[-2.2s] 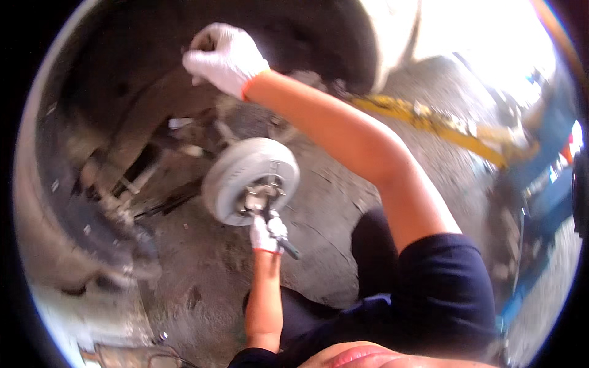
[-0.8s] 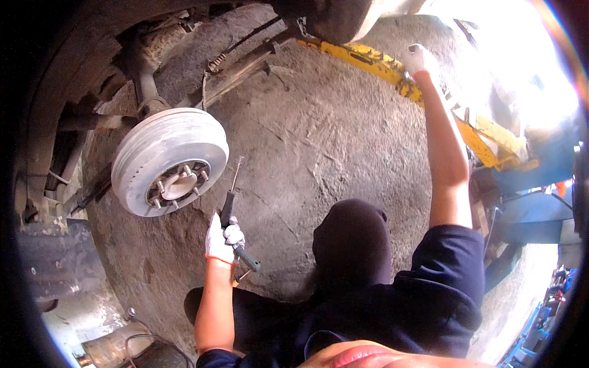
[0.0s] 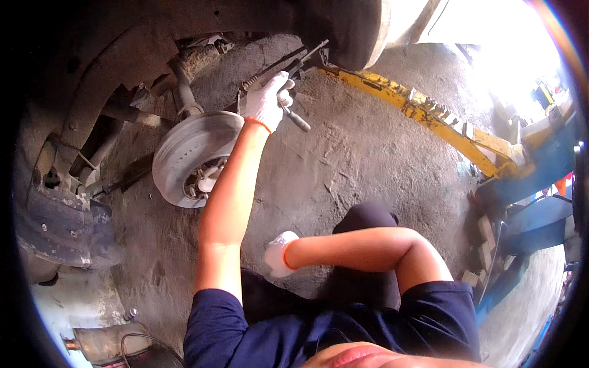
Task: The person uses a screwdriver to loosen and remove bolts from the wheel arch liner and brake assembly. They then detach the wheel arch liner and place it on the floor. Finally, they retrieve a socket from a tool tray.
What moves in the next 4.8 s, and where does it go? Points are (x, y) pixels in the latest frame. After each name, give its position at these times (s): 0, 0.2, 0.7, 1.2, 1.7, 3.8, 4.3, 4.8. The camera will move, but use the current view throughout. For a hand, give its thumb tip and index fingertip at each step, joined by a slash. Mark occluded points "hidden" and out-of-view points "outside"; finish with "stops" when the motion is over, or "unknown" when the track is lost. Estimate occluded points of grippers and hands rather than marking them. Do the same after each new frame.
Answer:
black-handled socket driver with ratchet: (291, 72) (302, 73) (307, 64) (308, 65) (309, 62) (292, 62) (297, 64) (306, 61)
left hand: (282, 74)/(285, 75) (302, 76)/(303, 76) (309, 68)/(306, 59) (296, 56)/(293, 72) (309, 74)/(310, 62) (291, 40)/(288, 61) (298, 40)/(285, 63) (313, 80)/(294, 57)
right hand: (281, 268)/(283, 264) (282, 254)/(286, 247) (277, 260)/(282, 248) (271, 258)/(277, 248) (271, 265)/(273, 253) (277, 274)/(274, 261) stops

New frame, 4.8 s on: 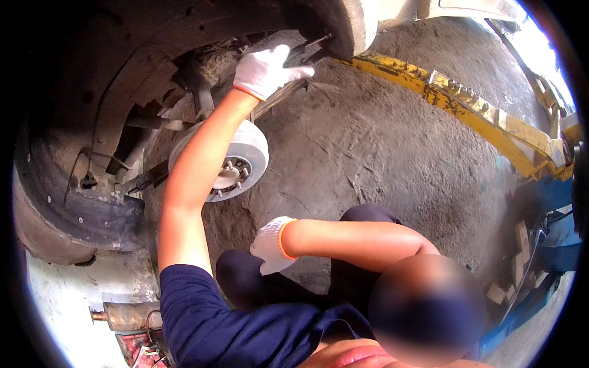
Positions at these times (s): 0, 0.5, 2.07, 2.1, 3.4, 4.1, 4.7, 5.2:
black-handled socket driver with ratchet: (294, 53) (294, 59) (289, 66) (289, 65) (314, 55) (291, 70) (289, 69) (281, 73)
left hand: (305, 72)/(283, 52) (290, 45)/(296, 60) (271, 70)/(283, 76) (271, 72)/(284, 77) (304, 77)/(296, 66) (278, 65)/(284, 83) (274, 68)/(285, 86) (265, 72)/(270, 86)
right hand: (267, 270)/(270, 255) (267, 266)/(271, 250) (298, 88)/(308, 85) (297, 91)/(307, 87) (251, 65)/(256, 62) (338, 105)/(345, 96) (292, 53)/(308, 67) (293, 54)/(288, 65)

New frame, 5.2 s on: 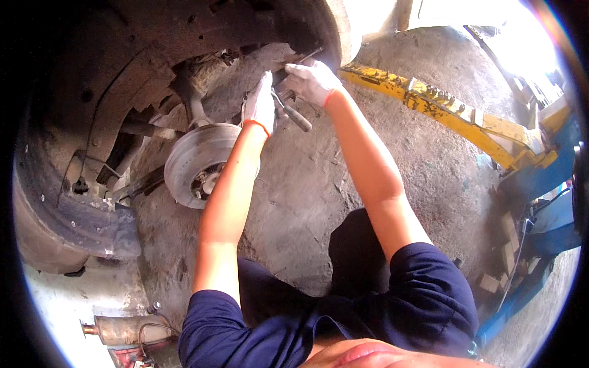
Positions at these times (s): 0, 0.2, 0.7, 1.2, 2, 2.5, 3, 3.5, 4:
black-handled socket driver with ratchet: (279, 77) (288, 75) (291, 76) (290, 75) (276, 107) (298, 193) (293, 200) (288, 150) (274, 56)
small metal bolt: (321, 49) (323, 48) (325, 49) (329, 47) (309, 69) hidden hidden hidden hidden
left hand: (264, 76)/(268, 89) (280, 65)/(277, 69) (290, 72)/(287, 75) (280, 66)/(281, 73) (260, 104)/(273, 112) (284, 188)/(290, 197) (279, 194)/(287, 206) (272, 148)/(285, 152) (274, 62)/(263, 45)
right hand: (291, 59)/(285, 69) (287, 60)/(291, 76) (289, 64)/(291, 69) (297, 64)/(300, 68) (309, 64)/(311, 74) (417, 77)/(421, 74) (416, 76)/(412, 70) (347, 112)/(357, 121) (289, 29)/(290, 44)

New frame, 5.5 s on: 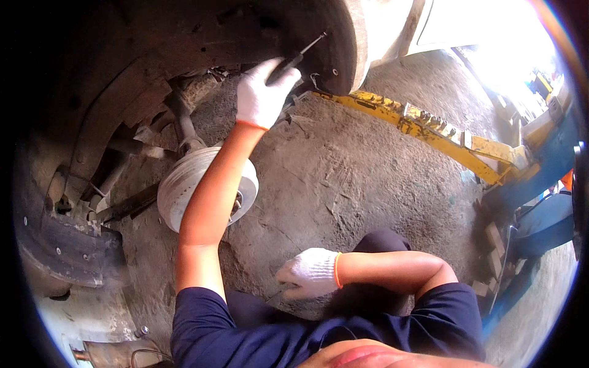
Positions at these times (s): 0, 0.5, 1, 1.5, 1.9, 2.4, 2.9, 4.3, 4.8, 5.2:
black-handled socket driver with ratchet: (284, 68) (280, 62) (297, 68) (301, 63) (300, 63) (284, 69) (300, 61) (303, 70) (303, 76) (292, 72)
small metal bolt: (325, 34) (325, 33) (331, 32) (331, 35) (331, 38) (327, 36) (332, 35) (342, 39) (345, 38) (333, 35)
left hand: (290, 66)/(284, 61) (278, 56)/(276, 72) (288, 64)/(279, 85) (293, 67)/(300, 73) (299, 56)/(301, 56) (273, 43)/(289, 56) (301, 60)/(303, 48) (296, 58)/(282, 56) (305, 68)/(287, 55) (295, 61)/(269, 50)
right hand: (289, 293)/(288, 278) (266, 301)/(274, 285) (264, 303)/(268, 296) (269, 299)/(275, 295) (251, 304)/(257, 296) (252, 306)/(259, 295) (258, 308)/(265, 296) (259, 301)/(266, 284) (269, 304)/(274, 286) (264, 306)/(271, 289)

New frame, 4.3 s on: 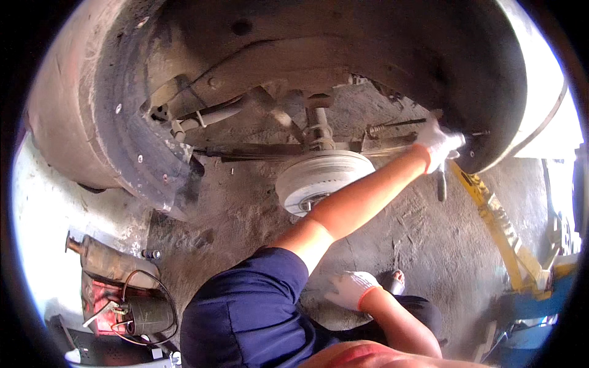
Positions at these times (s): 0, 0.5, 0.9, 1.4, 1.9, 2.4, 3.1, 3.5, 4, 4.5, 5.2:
black-handled socket driver with ratchet: (454, 138) (449, 140) (448, 136) (448, 139) (454, 135) (447, 136) (449, 139) (450, 129) (449, 134) (445, 132) (430, 148)
left hand: (456, 129)/(442, 115) (454, 136)/(445, 116) (454, 129)/(440, 107) (456, 140)/(439, 107) (452, 120)/(442, 109) (448, 127)/(433, 108) (444, 130)/(443, 138) (437, 112)/(434, 122) (440, 124)/(439, 130) (434, 114)/(433, 132) (419, 131)/(421, 154)
right hand: (325, 296)/(332, 283) (327, 300)/(334, 287) (326, 301)/(334, 289) (324, 299)/(333, 288) (324, 298)/(332, 287) (325, 299)/(331, 287) (329, 303)/(336, 296) (331, 294)/(335, 291) (326, 295)/(330, 291) (321, 295)/(327, 286) (328, 289)/(336, 284)

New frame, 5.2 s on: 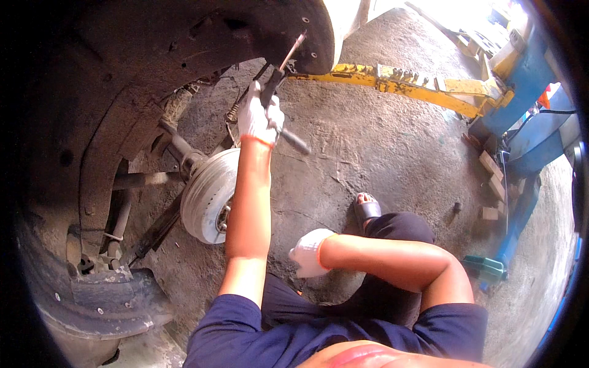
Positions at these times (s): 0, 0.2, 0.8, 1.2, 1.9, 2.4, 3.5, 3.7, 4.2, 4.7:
black-handled socket driver with ratchet: (271, 87) (265, 133) (261, 196) (277, 221) (282, 233) (251, 163) (222, 38) (208, 38) (214, 36) (208, 39)
small metal bolt: (304, 35) (304, 77) (298, 169) hidden hidden hidden hidden hidden hidden hidden
left hand: (250, 85)/(268, 99) (243, 125)/(264, 136) (243, 184)/(262, 197) (260, 214)/(271, 221) (266, 227)/(276, 231) (249, 169)/(252, 157) (231, 41)/(212, 32) (220, 44)/(202, 36) (198, 45)/(213, 35) (217, 32)/(195, 28)
right hand: (303, 270)/(308, 259) (325, 183)/(332, 180) (306, 166)/(305, 157) (356, 75)/(359, 73) (333, 61)/(334, 57) (318, 182)/(322, 179) (287, 245)/(292, 233) (289, 244)/(295, 233) (288, 241)/(293, 229) (287, 245)/(290, 233)

